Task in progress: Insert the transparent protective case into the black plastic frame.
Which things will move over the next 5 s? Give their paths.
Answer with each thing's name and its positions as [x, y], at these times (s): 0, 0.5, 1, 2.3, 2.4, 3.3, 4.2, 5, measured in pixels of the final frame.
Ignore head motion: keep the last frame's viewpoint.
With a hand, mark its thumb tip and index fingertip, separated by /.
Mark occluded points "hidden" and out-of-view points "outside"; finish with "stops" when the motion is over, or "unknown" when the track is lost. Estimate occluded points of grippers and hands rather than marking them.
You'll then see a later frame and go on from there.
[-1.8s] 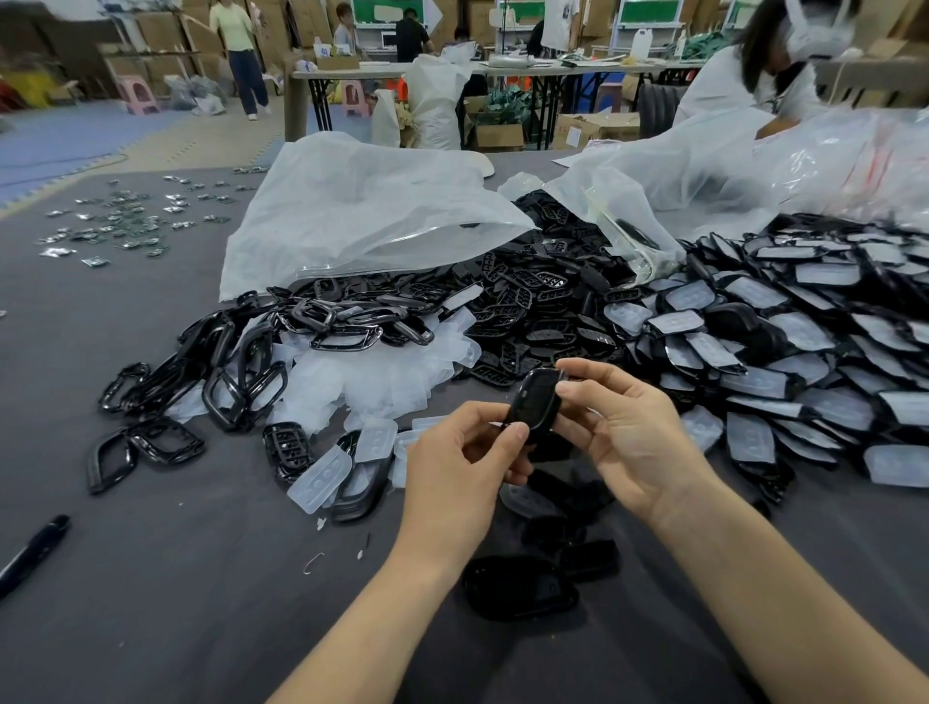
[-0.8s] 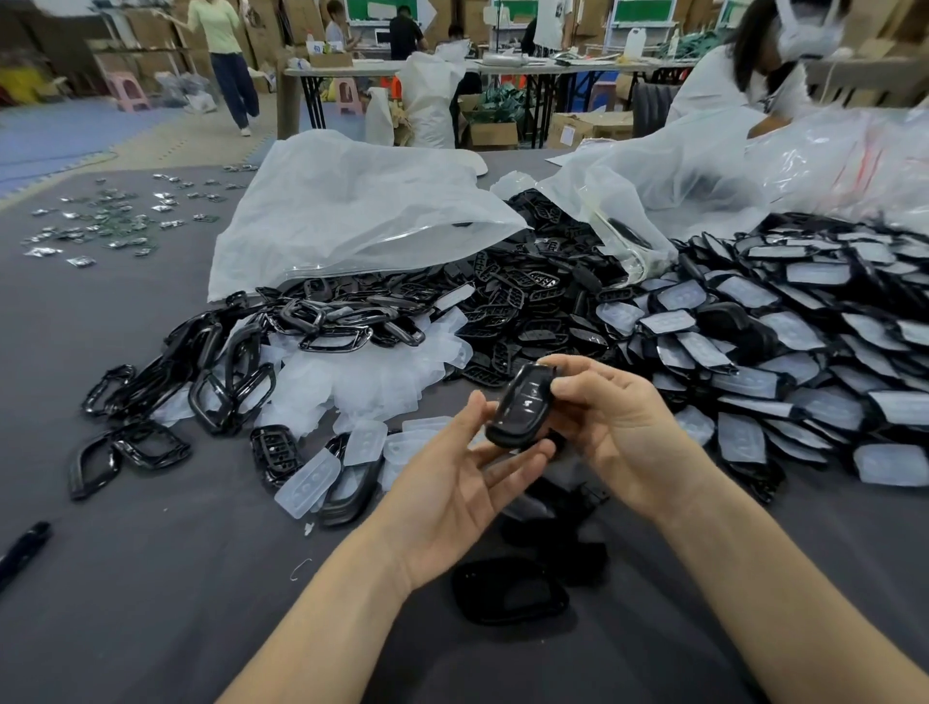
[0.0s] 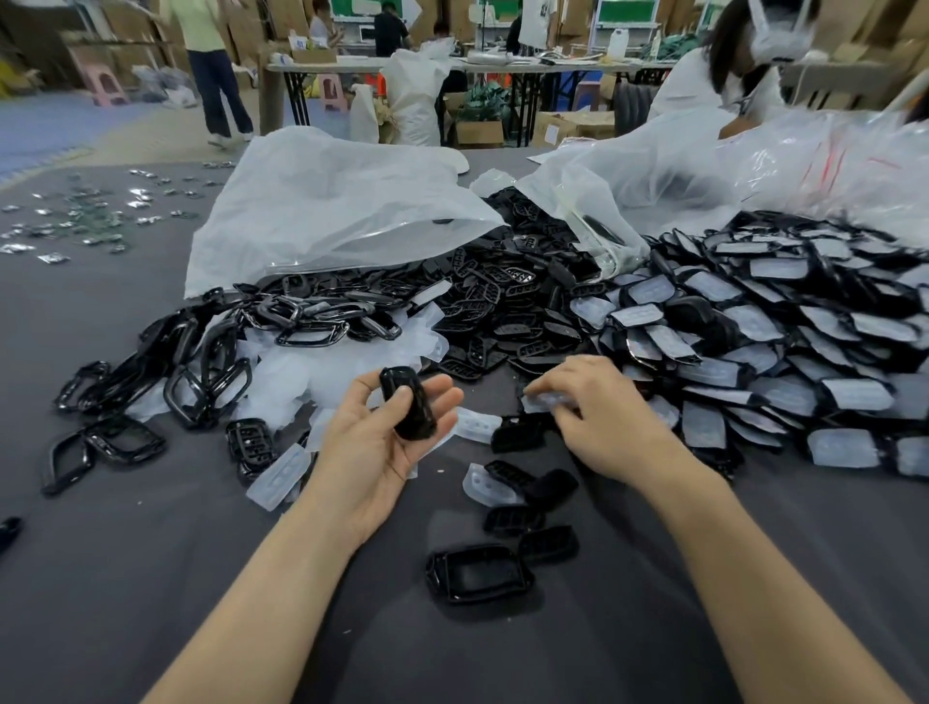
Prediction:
black key fob frame with buttons: [408, 402] [419, 404] [426, 408] [427, 399] [431, 400] [451, 402] [484, 410] [495, 428]
translucent silicone case: [543, 402] [548, 415] [549, 400] [544, 350] [544, 354] [468, 413] [486, 418] [496, 429]
left hand: [410, 390]/[412, 377] [418, 385]/[417, 375] [425, 390]/[428, 379] [432, 386]/[438, 396] [434, 384]/[440, 396] [479, 402]/[478, 398] [510, 442]/[505, 400] [485, 429]/[506, 408]
right hand: [553, 398]/[523, 388] [530, 422]/[505, 405] [529, 425]/[544, 420] [549, 363]/[523, 340] [547, 343]/[523, 344] [469, 398]/[473, 394] [483, 396]/[489, 384] [484, 386]/[489, 396]

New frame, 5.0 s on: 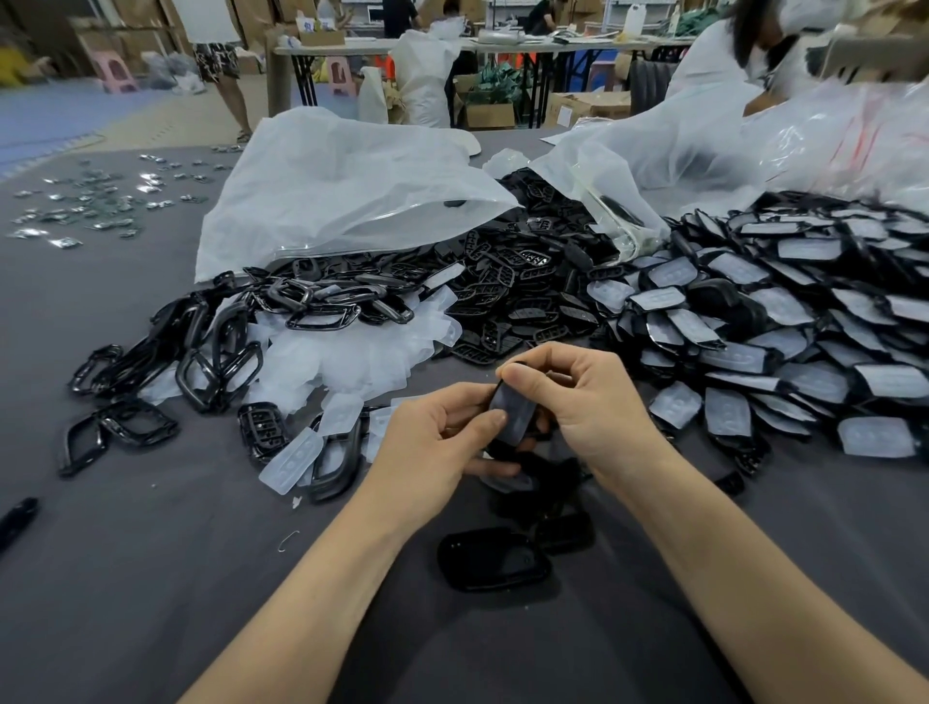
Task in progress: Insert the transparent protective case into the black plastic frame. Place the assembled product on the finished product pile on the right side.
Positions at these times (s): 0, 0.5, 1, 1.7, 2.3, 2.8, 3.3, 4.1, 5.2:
black key fob frame with buttons: [509, 414] [507, 412] [506, 405] [514, 402] [509, 403] [494, 396] [546, 353] hidden hidden
translucent silicone case: [511, 414] [506, 412] [505, 405] [514, 403] [508, 408] [493, 396] [547, 350] hidden hidden
left hand: [499, 414]/[521, 393] [525, 434]/[524, 401] [516, 419]/[522, 401] [501, 392]/[535, 402] [491, 394]/[527, 408] [505, 409]/[513, 421] [495, 390]/[521, 407] [453, 409]/[458, 367] [310, 330]/[329, 310]
right hand: [499, 371]/[504, 381] [500, 370]/[511, 385] [501, 365]/[510, 380] [508, 364]/[517, 375] [494, 376]/[504, 383] [502, 364]/[506, 387] [571, 320]/[567, 345] [757, 303]/[757, 285] [487, 370]/[496, 370]

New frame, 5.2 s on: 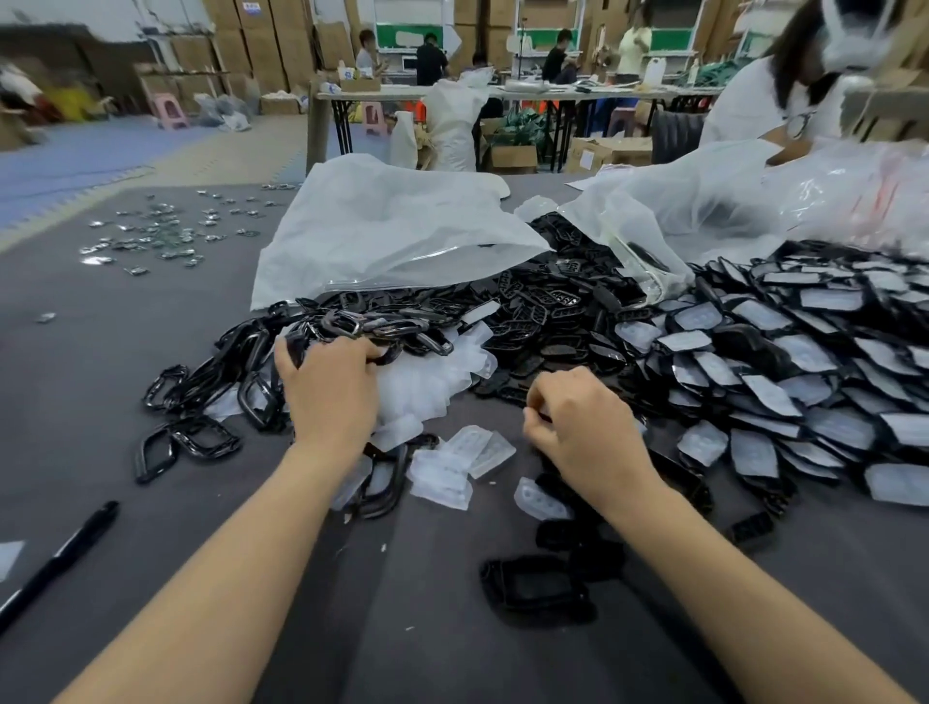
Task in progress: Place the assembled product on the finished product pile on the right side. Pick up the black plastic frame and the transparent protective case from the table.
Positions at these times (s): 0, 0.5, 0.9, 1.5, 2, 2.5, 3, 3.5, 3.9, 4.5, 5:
glossy black plastic frame: [337, 345] [529, 402] [534, 416] [535, 437] [537, 435] [544, 411] [543, 403] [539, 403] [550, 414] [559, 433] [480, 397]
black button insert: hidden [561, 403] [567, 397] [556, 404] [559, 402] [577, 404] [548, 408] [542, 406] [551, 413] [560, 433] [480, 395]
left hand: [362, 358]/[378, 340] [518, 396]/[525, 386] [523, 413]/[527, 384] [541, 417]/[553, 396] [544, 414]/[555, 399] [532, 412]/[547, 381] [529, 415]/[525, 369] [528, 413]/[526, 374] [536, 417]/[538, 384] [530, 402]/[556, 413] [484, 402]/[488, 372]
right hand: [525, 401]/[532, 401] [559, 394]/[561, 378] [576, 386]/[575, 377] [575, 392]/[582, 394] [578, 402]/[584, 391] [581, 405]/[596, 384] [567, 410]/[563, 389] [556, 416]/[555, 401] [541, 427]/[544, 420] [555, 414]/[557, 421] [541, 429]/[542, 416]

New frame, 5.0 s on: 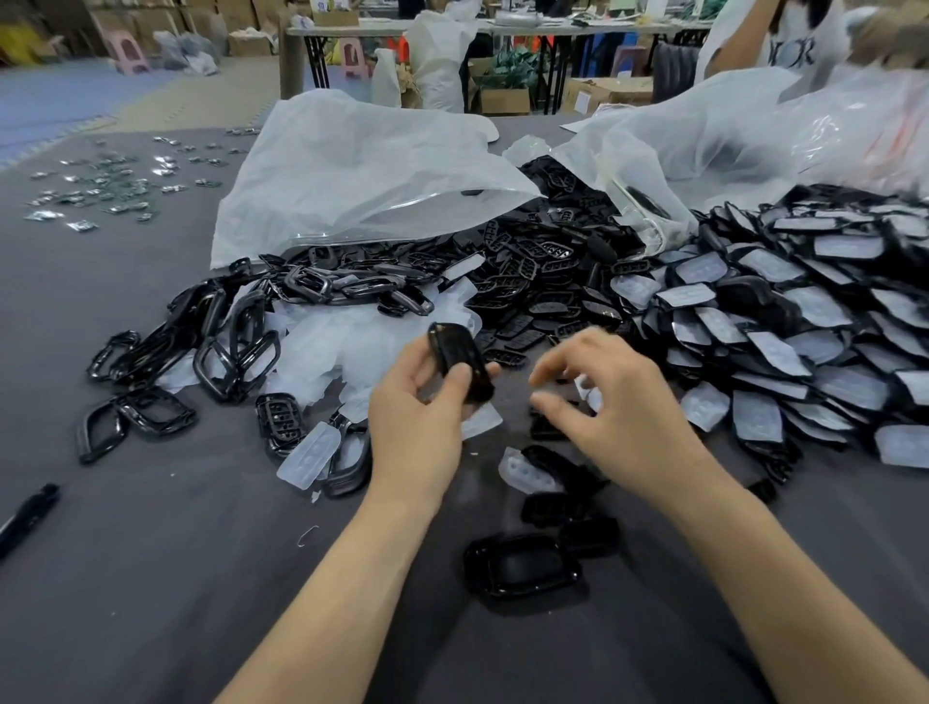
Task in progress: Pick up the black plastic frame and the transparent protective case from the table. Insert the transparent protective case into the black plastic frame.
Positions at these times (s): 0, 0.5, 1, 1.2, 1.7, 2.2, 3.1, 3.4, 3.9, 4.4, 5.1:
glossy black plastic frame: [460, 363] [448, 362] [456, 365] [458, 365] [466, 369] [514, 385] [536, 396] [537, 396] [549, 399] stops
black button insert: [460, 360] [448, 360] [456, 362] [458, 362] [467, 366] [516, 379] hidden hidden hidden hidden hidden
translucent silicone case: [524, 472] [515, 473] [542, 385] [558, 375] [555, 372] [544, 374] [546, 395] [549, 395] [555, 406] stops
left hand: [465, 368]/[469, 334] [449, 365]/[451, 334] [456, 369]/[463, 340] [459, 369]/[465, 338] [467, 372]/[479, 342] [513, 395]/[534, 346] [547, 398]/[560, 363] [550, 398]/[562, 359] [561, 409]/[571, 362] [539, 405]/[565, 362] [537, 405]/[571, 368]
right hand: [527, 396]/[528, 383] [504, 467]/[506, 457] [533, 379]/[538, 339] [541, 366]/[541, 345] [552, 355]/[556, 357] [548, 366]/[553, 351] [538, 369]/[549, 370] [537, 368]/[550, 372] [543, 379]/[549, 376] [545, 369]/[552, 375] [539, 372]/[547, 377]

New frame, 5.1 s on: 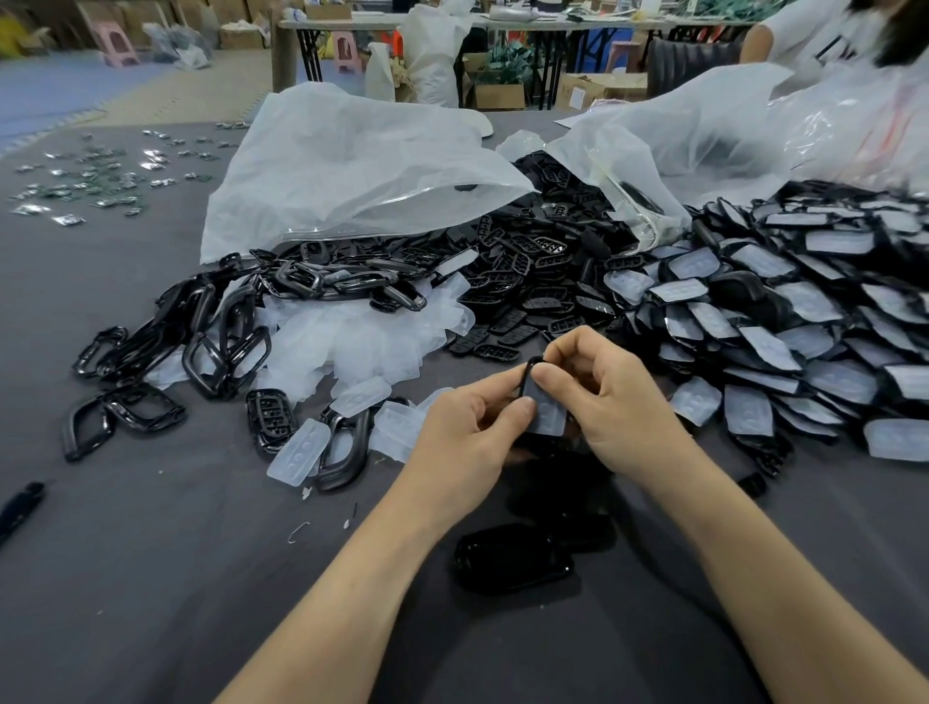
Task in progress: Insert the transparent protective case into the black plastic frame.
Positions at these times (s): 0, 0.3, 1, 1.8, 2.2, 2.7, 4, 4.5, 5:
glossy black plastic frame: [541, 401] [538, 401] [535, 401] [535, 409] [542, 410] [543, 412] [517, 370] [517, 367] [514, 362]
translucent silicone case: [544, 402] [540, 401] [535, 394] [533, 399] [542, 406] [543, 407] [517, 372] [517, 368] [515, 364]
left hand: [529, 400]/[562, 363] [562, 427]/[555, 358] [554, 420]/[549, 352] [555, 414]/[566, 399] [547, 398]/[568, 359] [548, 404]/[554, 358] [499, 379]/[502, 367] [478, 369]/[488, 367] [506, 371]/[507, 356]
right hand: [530, 367]/[539, 372] [526, 367]/[540, 373] [536, 368]/[537, 379] [528, 363]/[536, 390] [527, 360]/[527, 391] [536, 373]/[543, 396] [536, 371]/[554, 365] [535, 378]/[541, 342] [529, 352]/[536, 351]

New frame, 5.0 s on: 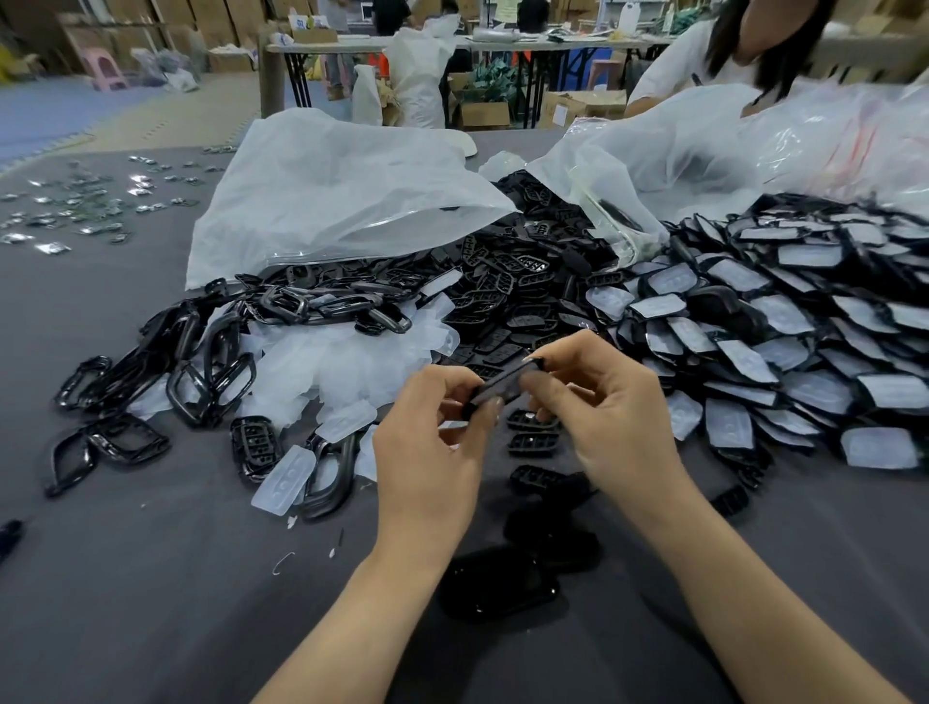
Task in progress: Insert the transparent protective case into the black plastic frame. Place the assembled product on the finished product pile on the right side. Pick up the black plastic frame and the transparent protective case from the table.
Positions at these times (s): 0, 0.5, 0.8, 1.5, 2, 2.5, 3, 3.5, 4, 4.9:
glossy black plastic frame: [502, 385] [702, 337] hidden hidden hidden hidden hidden hidden hidden hidden
translucent silicone case: [504, 386] [702, 336] hidden hidden hidden hidden hidden hidden hidden hidden
translucent silicone case: hidden [453, 437] [453, 437] [480, 422] [529, 381] [561, 363] [521, 378] [539, 354] [546, 352] hidden
glossy black plastic frame: hidden hidden hidden hidden hidden [374, 290] [461, 421] [439, 398] [460, 399] [445, 418]
left hand: [495, 393]/[494, 380] [403, 415]/[395, 384] [403, 414]/[405, 390] [454, 410]/[471, 407] [399, 391]/[402, 346] [386, 277]/[385, 270] [459, 396]/[454, 377] [452, 420]/[444, 333] [470, 411]/[462, 343] [451, 420]/[470, 361]
right hand: [516, 374]/[524, 373] [734, 324]/[732, 328] [733, 346]/[733, 351] [489, 412]/[483, 391] [538, 378]/[546, 359] [564, 370]/[562, 363] [524, 387]/[532, 378] [541, 374]/[544, 349] [551, 367]/[557, 352] [522, 416]/[520, 412]

